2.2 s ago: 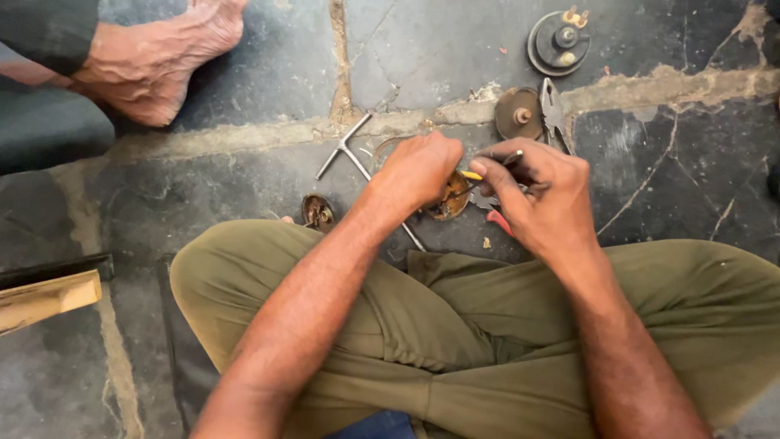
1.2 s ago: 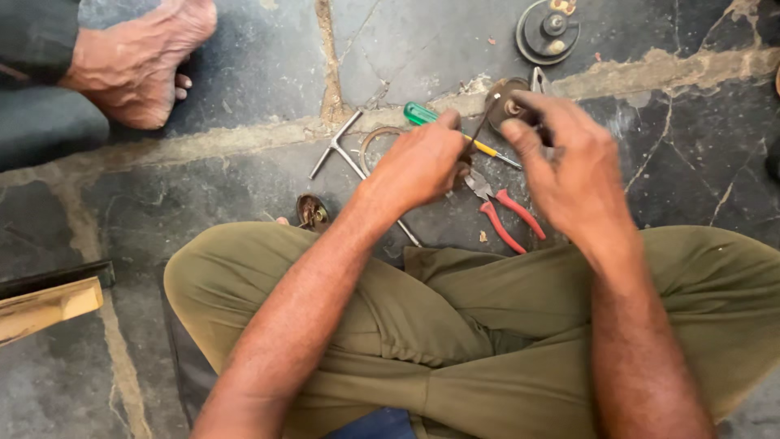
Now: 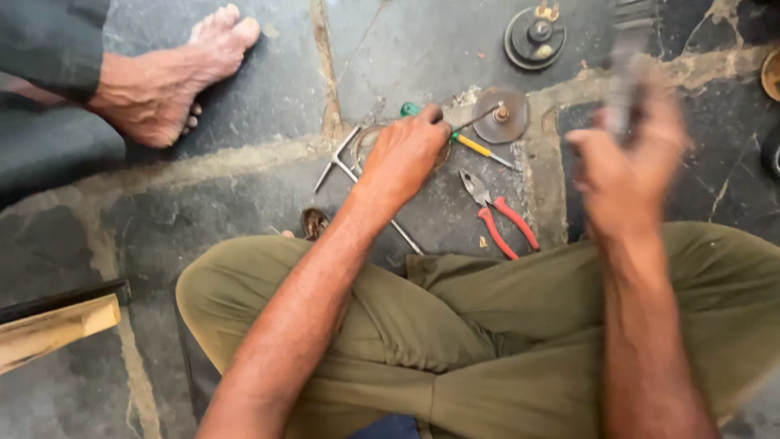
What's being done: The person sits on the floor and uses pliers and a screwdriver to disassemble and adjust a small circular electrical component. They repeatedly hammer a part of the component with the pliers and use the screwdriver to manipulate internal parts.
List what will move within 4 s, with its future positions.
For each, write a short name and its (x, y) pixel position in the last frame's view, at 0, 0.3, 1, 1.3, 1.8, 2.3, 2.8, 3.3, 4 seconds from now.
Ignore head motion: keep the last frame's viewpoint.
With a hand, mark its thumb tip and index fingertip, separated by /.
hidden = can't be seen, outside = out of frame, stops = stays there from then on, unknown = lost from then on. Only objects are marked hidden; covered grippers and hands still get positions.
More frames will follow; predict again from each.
rusty round electrical component: (439, 152) (436, 158) (434, 157) (429, 158) (426, 163) (424, 165) (407, 158) (412, 159) (438, 154)
thin dark-handled screwdriver: (473, 121) (467, 122) (476, 113) (478, 115) (478, 118) (491, 124) (462, 148) (454, 153) (479, 150)
large pliers with one red grip: (626, 79) (542, 121) (671, 108) (626, 103) (748, 98) (563, 103) (563, 110) (563, 121) (563, 121)
left hand: (436, 138)/(437, 135) (434, 138)/(438, 136) (431, 137)/(435, 137) (428, 141)/(433, 139) (427, 143)/(432, 141) (428, 151)/(434, 140) (386, 190)/(389, 133) (393, 183)/(413, 123) (431, 189)/(444, 123)
right hand: (593, 124)/(619, 79) (551, 161)/(576, 80) (573, 128)/(636, 74) (546, 136)/(608, 65) (638, 120)/(717, 62) (546, 148)/(581, 133) (488, 162)/(512, 84) (474, 152)/(494, 143) (487, 139)/(528, 138)

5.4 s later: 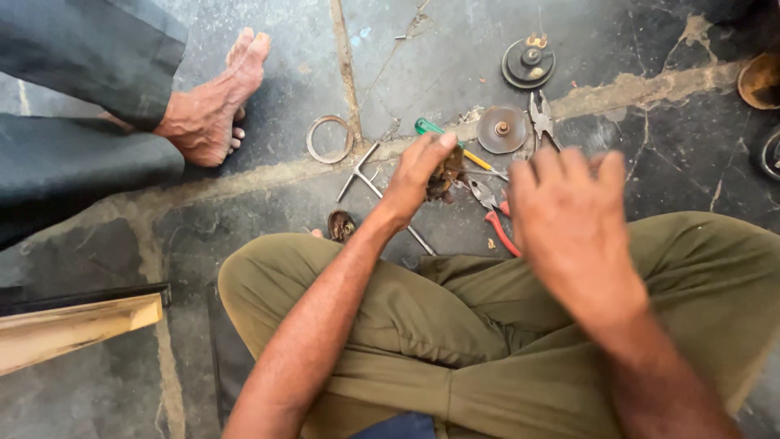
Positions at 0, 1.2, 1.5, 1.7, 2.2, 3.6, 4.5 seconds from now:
rusty round electrical component: (445, 172) (414, 144) (443, 192) (450, 198) (436, 155) (394, 119) (394, 125)
thin dark-handled screwdriver: (486, 173) (438, 163) (489, 171) (487, 186) (490, 153) (428, 147) (427, 159)
left hand: (443, 137)/(454, 157) (408, 110)/(434, 122) (461, 147)/(459, 196) (454, 142)/(473, 209) (426, 112)/(445, 153) (369, 90)/(401, 81) (356, 94)/(398, 95)
right hand: (516, 190)/(522, 182) (475, 209)/(455, 173) (520, 165)/(526, 150) (499, 159)/(542, 159) (487, 172)/(520, 164) (466, 209)/(443, 166) (446, 188)/(440, 195)

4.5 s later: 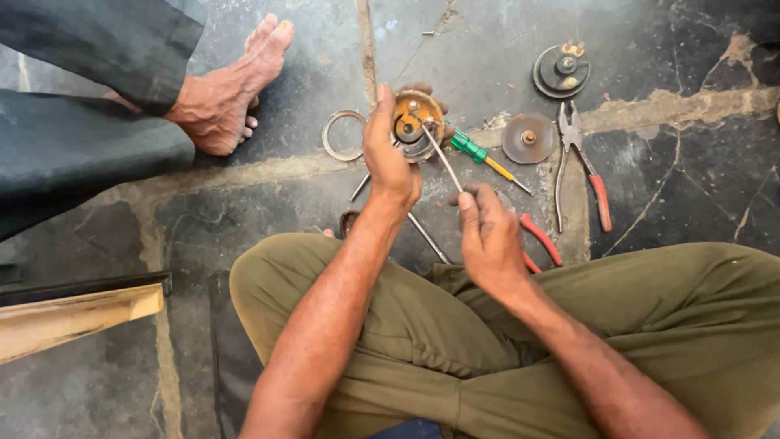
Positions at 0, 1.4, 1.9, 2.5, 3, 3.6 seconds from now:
rusty round electrical component: (414, 126) (401, 107) (411, 109) (410, 119) (407, 132) (422, 123)
thin dark-handled screwdriver: (446, 163) (439, 141) (440, 137) (440, 161) (430, 172) (465, 142)
left hand: (377, 91)/(421, 94) (354, 76)/(401, 70) (369, 81)/(417, 71) (362, 87)/(418, 89) (370, 93)/(404, 110) (386, 84)/(436, 103)
right hand: (465, 195)/(457, 201) (475, 202)/(461, 161) (471, 195)/(460, 155) (455, 191)/(448, 204) (442, 201)/(442, 205) (492, 193)/(498, 182)

